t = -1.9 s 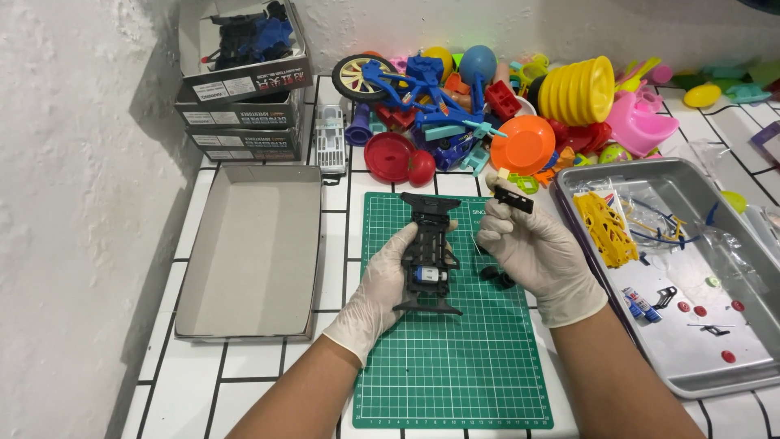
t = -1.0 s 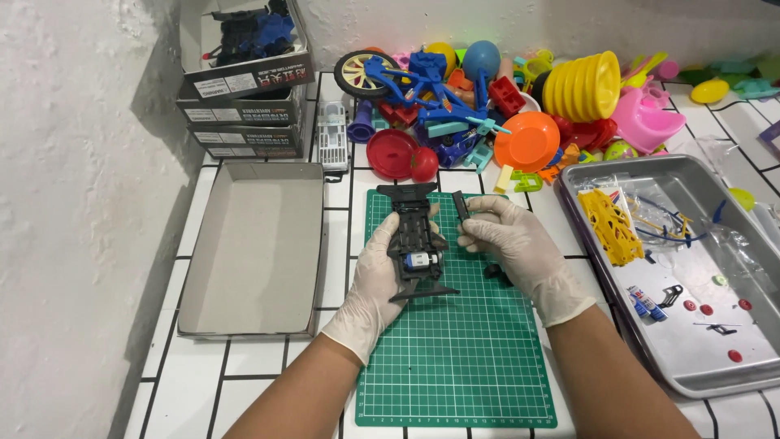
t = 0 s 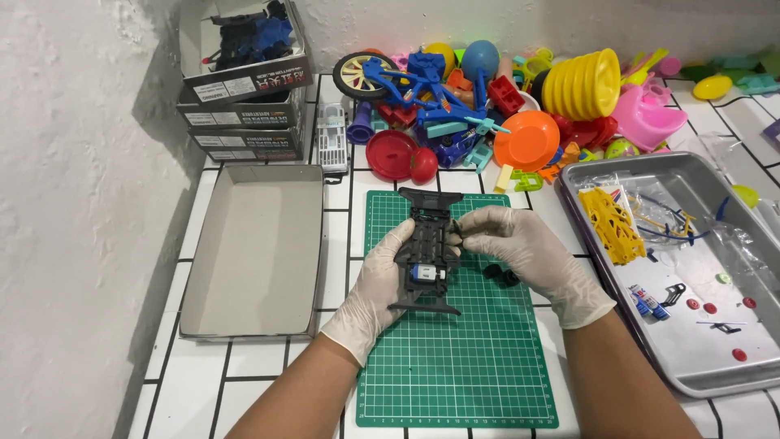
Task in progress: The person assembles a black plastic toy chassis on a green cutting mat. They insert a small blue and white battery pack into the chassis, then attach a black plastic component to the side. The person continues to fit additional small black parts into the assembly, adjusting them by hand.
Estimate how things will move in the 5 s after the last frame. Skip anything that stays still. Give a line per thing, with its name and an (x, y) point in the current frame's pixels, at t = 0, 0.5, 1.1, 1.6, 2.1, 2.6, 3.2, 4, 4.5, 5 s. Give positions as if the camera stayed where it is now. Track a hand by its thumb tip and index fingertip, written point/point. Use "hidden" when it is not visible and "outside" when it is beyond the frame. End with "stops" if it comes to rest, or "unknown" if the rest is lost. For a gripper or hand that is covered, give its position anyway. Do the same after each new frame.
black toy car chassis: (428, 251) (421, 246) (430, 253) (438, 262) stops
small black plastic cover piece: (456, 228) (451, 225) (473, 212) (453, 219) (443, 220) (438, 224) stops
left hand: (420, 221)/(431, 225) (410, 218)/(421, 222) (417, 224)/(442, 232) (423, 228)/(443, 241) (425, 230)/(443, 240) (427, 229)/(443, 234) (424, 229)/(440, 236) (428, 223)/(441, 236) (431, 227)/(452, 224) (430, 228)/(453, 224)
right hand: (460, 244)/(455, 222) (450, 244)/(446, 217) (479, 224)/(471, 197) (459, 231)/(457, 207) (457, 232)/(449, 223) (452, 232)/(444, 228) stops

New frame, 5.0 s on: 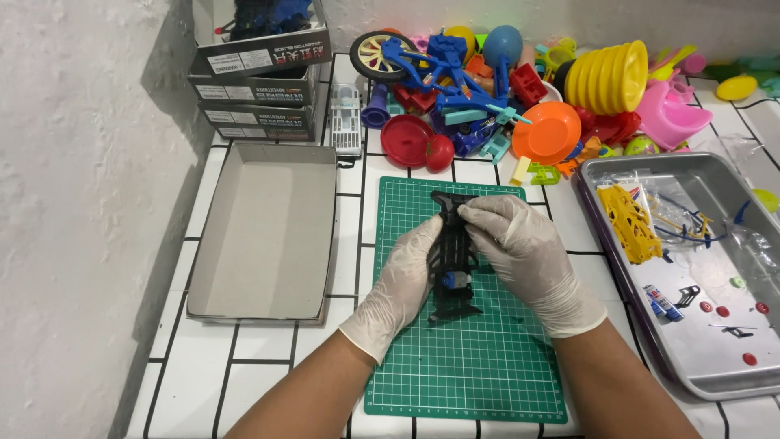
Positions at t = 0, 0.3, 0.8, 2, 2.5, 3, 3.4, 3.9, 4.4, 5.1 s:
black toy car chassis: (453, 257) (454, 259) (449, 264) (460, 238) (461, 237) stops
left hand: (450, 217)/(472, 214) (450, 217)/(470, 216) (455, 218)/(467, 221) (448, 222)/(452, 206) (450, 226)/(453, 203) (461, 233)/(460, 206) (459, 228)/(459, 204) (466, 229)/(464, 202) stops
right hand: (467, 223)/(461, 215) (467, 226)/(461, 218) (461, 233)/(456, 225) (472, 220)/(475, 209) (472, 227)/(477, 216) (475, 225)/(478, 218) (474, 226)/(474, 219) stops

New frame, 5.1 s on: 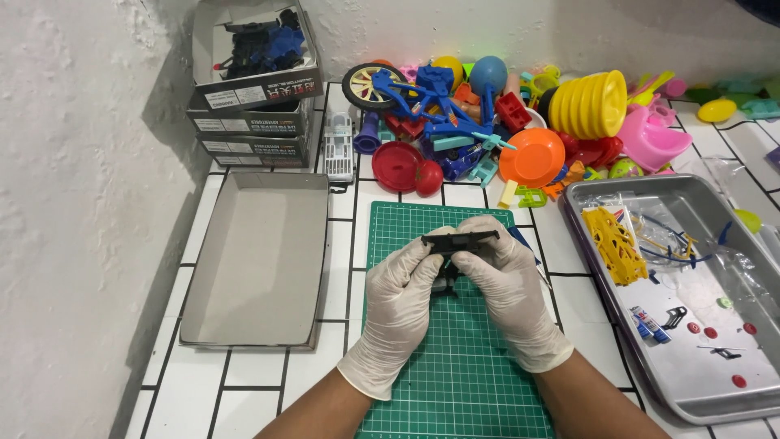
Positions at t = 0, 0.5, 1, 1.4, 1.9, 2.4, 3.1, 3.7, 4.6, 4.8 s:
black toy car chassis: (450, 261) (454, 266) (444, 264) (446, 271) (446, 280) (451, 279) (453, 283) (451, 284) (447, 292) (448, 295)
left hand: (449, 252)/(444, 229) (445, 258)/(443, 232) (424, 244)/(429, 225) (430, 242)/(433, 232) (436, 240)/(438, 243) (429, 239)/(431, 247) (431, 238)/(432, 247) (436, 242)/(430, 249) (441, 248)/(433, 255) (449, 251)/(439, 256)
right hand: (447, 253)/(454, 244) (439, 245)/(438, 236) (458, 240)/(452, 228) (455, 237)/(454, 238) (458, 231)/(450, 247) (451, 225)/(446, 253) (442, 238)/(439, 254) (431, 264)/(428, 245) (454, 272)/(445, 253) (451, 274)/(445, 256)

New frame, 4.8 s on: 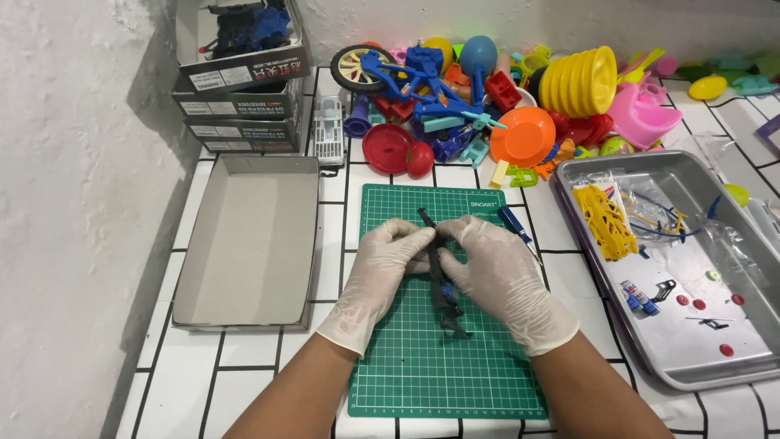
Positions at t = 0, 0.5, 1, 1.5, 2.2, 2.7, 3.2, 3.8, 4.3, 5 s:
black toy car chassis: (441, 273) (431, 271) (427, 254) (427, 259) (431, 253) (432, 244) (415, 233) (415, 232) (416, 231) (417, 238)
left hand: (441, 230)/(431, 235) (432, 231)/(426, 233) (416, 217)/(414, 216) (420, 221)/(418, 215) (417, 211)/(423, 212) (424, 226)/(432, 222) (404, 214)/(417, 212) (404, 213)/(417, 212) (406, 213)/(419, 211) (417, 217)/(414, 214)
right hand: (444, 252)/(438, 235) (443, 250)/(436, 236) (454, 223)/(453, 199) (440, 217)/(435, 233) (450, 215)/(440, 221) (454, 207)/(443, 212) (456, 233)/(430, 226) (445, 243)/(425, 243) (449, 227)/(434, 216) (595, 259)/(583, 244)

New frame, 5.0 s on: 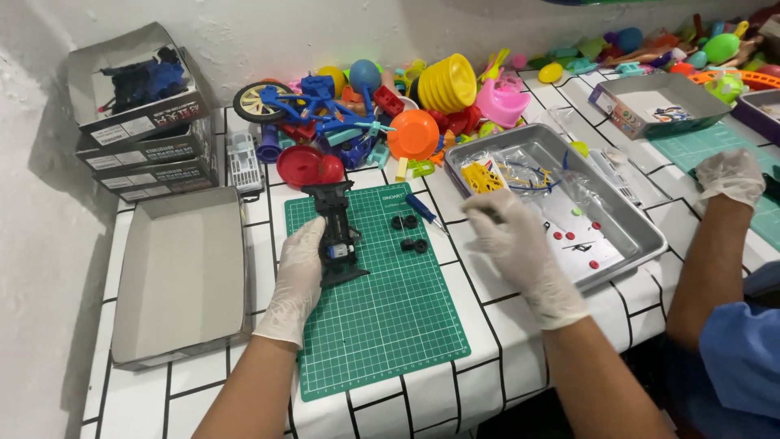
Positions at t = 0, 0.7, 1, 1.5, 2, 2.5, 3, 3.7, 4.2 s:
black toy car chassis: (336, 234) (334, 238) (334, 238) (330, 233) (318, 220) stops
black wheel with metal axle: (407, 245) (407, 245) (407, 245) (410, 236) (381, 213) (395, 218) (400, 257) stops
left hand: (330, 216)/(330, 216) (326, 226)/(326, 222) (326, 226)/(329, 221) (323, 221)/(324, 215) (315, 211)/(305, 205) (308, 218)/(298, 210) (302, 216)/(292, 205) (301, 221)/(291, 208) (307, 218)/(298, 209)
right hand: (473, 215)/(463, 206) (542, 248)/(536, 234) (430, 262)/(421, 241) (413, 239)/(399, 229) (378, 218)/(379, 203) (384, 225)/(389, 213) (407, 251)/(394, 236) (581, 216)/(568, 213) (575, 204)/(567, 199)

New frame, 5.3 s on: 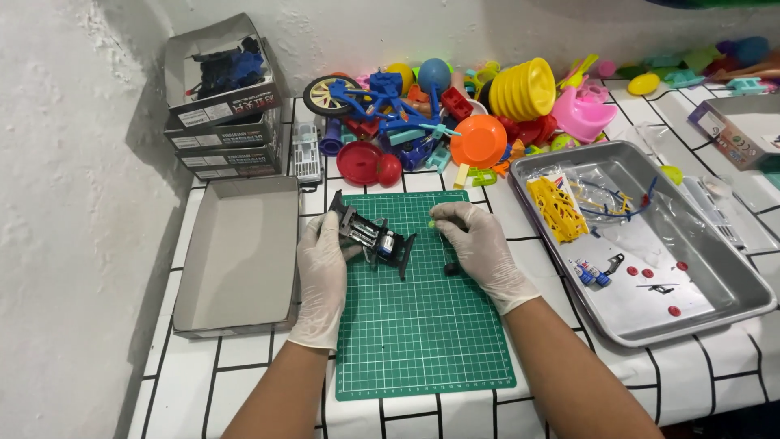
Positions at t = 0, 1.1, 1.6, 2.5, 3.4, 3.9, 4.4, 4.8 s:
black toy car chassis: (370, 237) (401, 269) (398, 271) (392, 283) stops
black wheel with metal axle: (451, 268) hidden hidden (470, 261) (459, 309) (452, 305) (445, 293) (443, 287)
small green gear: (433, 224) (439, 224) (436, 224) (399, 238) (399, 246) (399, 245) (401, 251) (405, 245)
left hand: (334, 211)/(340, 215) (397, 279)/(382, 239) (403, 288)/(366, 253) (402, 241)/(400, 242) (400, 246)/(399, 252) (401, 247)/(399, 254) (402, 247)/(401, 252) (405, 246)/(408, 256)
right hand: (434, 221)/(429, 210) (438, 221)/(433, 210) (434, 222)/(430, 209) (457, 266)/(462, 252) (445, 313)/(452, 296) (437, 309)/(443, 292) (434, 296)/(438, 281) (434, 289)/(437, 273)

